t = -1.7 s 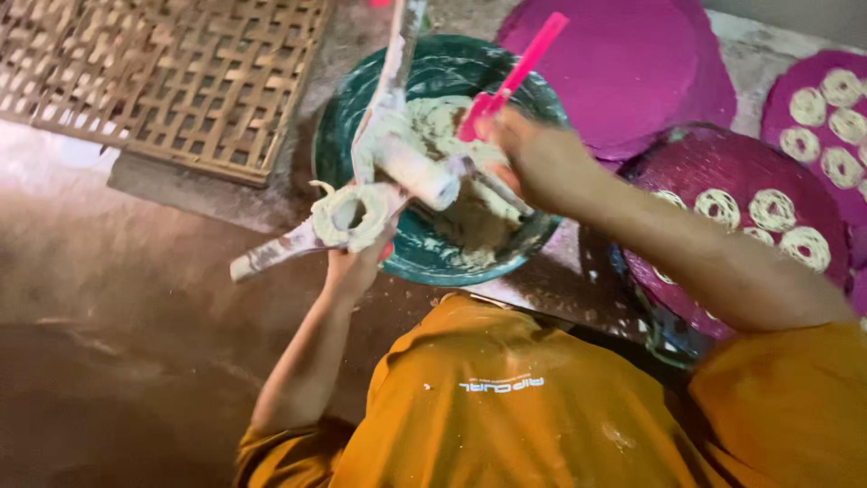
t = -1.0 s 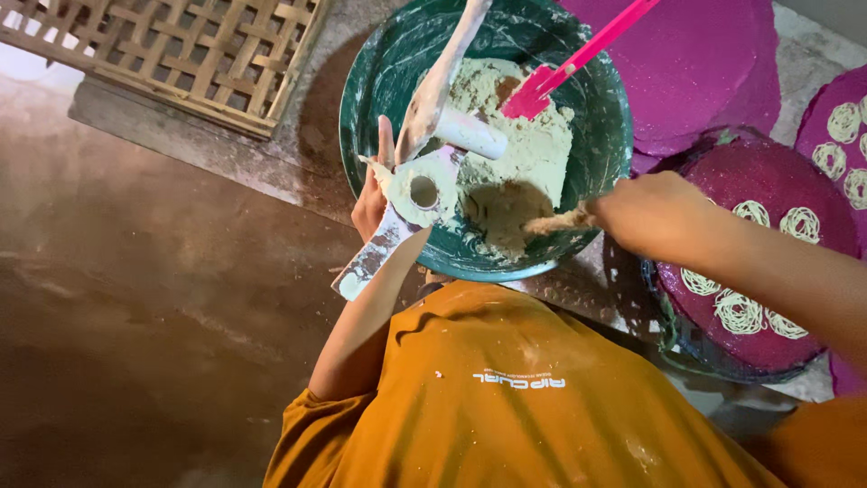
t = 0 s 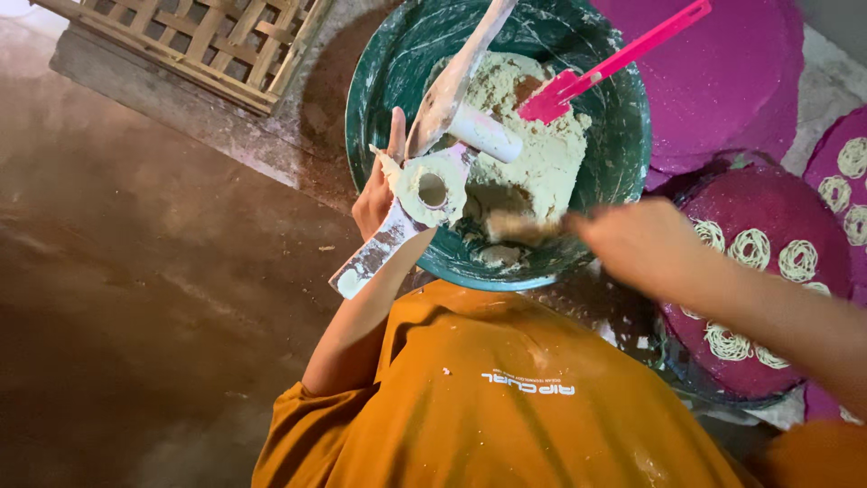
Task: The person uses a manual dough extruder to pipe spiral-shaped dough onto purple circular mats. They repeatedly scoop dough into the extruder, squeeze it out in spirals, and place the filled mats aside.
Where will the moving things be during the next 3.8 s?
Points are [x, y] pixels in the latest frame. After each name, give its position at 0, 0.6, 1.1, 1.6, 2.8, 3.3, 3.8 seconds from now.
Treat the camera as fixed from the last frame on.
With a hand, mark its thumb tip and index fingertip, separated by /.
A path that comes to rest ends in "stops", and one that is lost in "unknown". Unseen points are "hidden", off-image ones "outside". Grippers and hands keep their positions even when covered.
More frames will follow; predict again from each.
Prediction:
wooden dough extruder press: [433, 168] [425, 158] [428, 142] [499, 149] [471, 99] [512, 161] [508, 152]
dough-covered metal spoon: [531, 226] [525, 194] [557, 211] hidden [540, 164] hidden hidden
left hand: [433, 170]/[422, 138] [438, 162]/[397, 110] [446, 156]/[393, 95] [511, 181]/[507, 133] [477, 111]/[433, 36] [516, 195]/[514, 116] [514, 189]/[510, 108]
right hand: [599, 248]/[570, 222] [563, 201]/[550, 188] [603, 208]/[583, 197] [582, 187]/[569, 175] [558, 185]/[539, 159] [569, 207]/[569, 199] [557, 198]/[559, 189]

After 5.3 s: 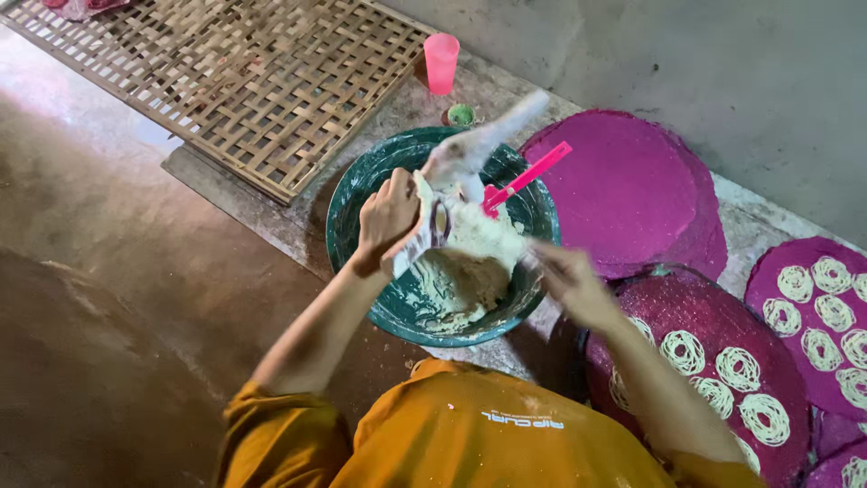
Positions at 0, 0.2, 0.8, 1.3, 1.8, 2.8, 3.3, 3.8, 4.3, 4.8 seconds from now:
wooden dough extruder press: [442, 197] [455, 198] [359, 153] [590, 318] [637, 373] [729, 425] [684, 421] [659, 385] [669, 375] [664, 367]
dough-covered metal spoon: [499, 239] [514, 221] [490, 274] [502, 280] [515, 287] stops
round black-rimmed tray with purple mat: [698, 377] [698, 377] [698, 377] [698, 377] [698, 377] [671, 382] [687, 374] [687, 374] [687, 374] [677, 374]
left hand: [429, 199]/[427, 171] [427, 208]/[427, 195] [379, 193]/[375, 171] [535, 359]/[540, 314] [618, 403]/[638, 379] [565, 395]/[555, 362] [615, 285]/[687, 298] [600, 265]/[620, 282] [612, 262]/[630, 277] [596, 305]/[619, 327]
right hand: [534, 268]/[513, 245] [550, 233]/[534, 218] [521, 267]/[505, 249] [661, 345]/[680, 258] [665, 451]/[665, 376] outside [761, 486]/[658, 469] [703, 440]/[668, 480] [704, 427]/[692, 477] [702, 416]/[678, 439]

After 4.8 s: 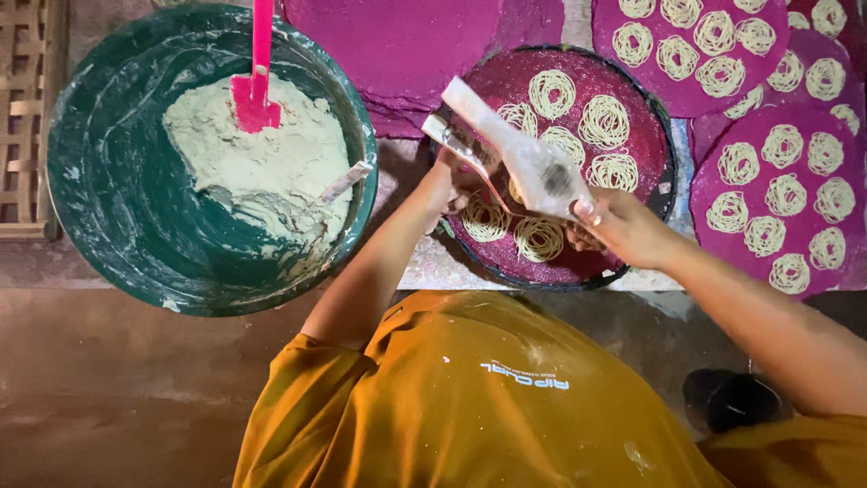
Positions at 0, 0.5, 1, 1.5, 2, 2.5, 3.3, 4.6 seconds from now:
wooden dough extruder press: [534, 171] [563, 147] [505, 112] [490, 109] [512, 90] [552, 54] [682, 132] [501, 171]
left hand: [455, 143]/[490, 149] [462, 194]/[461, 144] [381, 25]/[416, 40] [371, 19]/[407, 38] [400, 24]/[464, 28] [455, 137]/[439, 91] [446, 211]/[440, 192] [384, 97]/[419, 122]
right hand: [578, 201]/[571, 229] [609, 188]/[585, 199] [558, 136]/[557, 165] [542, 129]/[548, 163] [552, 115]/[546, 128] [582, 88]/[560, 119] [704, 195]/[649, 166] [552, 181]/[565, 220]

